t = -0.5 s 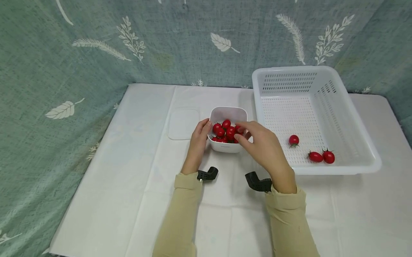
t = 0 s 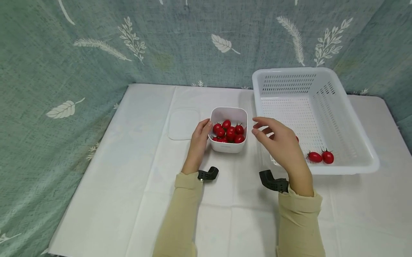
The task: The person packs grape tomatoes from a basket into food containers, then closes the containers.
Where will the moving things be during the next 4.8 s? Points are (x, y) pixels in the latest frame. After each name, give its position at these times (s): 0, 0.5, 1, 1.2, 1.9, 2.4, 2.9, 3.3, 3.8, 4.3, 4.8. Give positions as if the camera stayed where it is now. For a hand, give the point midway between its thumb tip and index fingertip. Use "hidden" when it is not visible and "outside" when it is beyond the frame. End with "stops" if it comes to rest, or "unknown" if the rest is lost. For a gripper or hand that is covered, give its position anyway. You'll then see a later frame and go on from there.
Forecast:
red grape tomato: (296, 140) (296, 140) (296, 140) (296, 140) (296, 140) (292, 143) (293, 147) (290, 144) (283, 138) (267, 135) (251, 130)
right hand: (245, 125) (257, 130) (282, 141) (285, 140) (282, 139) (281, 145) (282, 148) (279, 146) (272, 140) (257, 135) (243, 130)

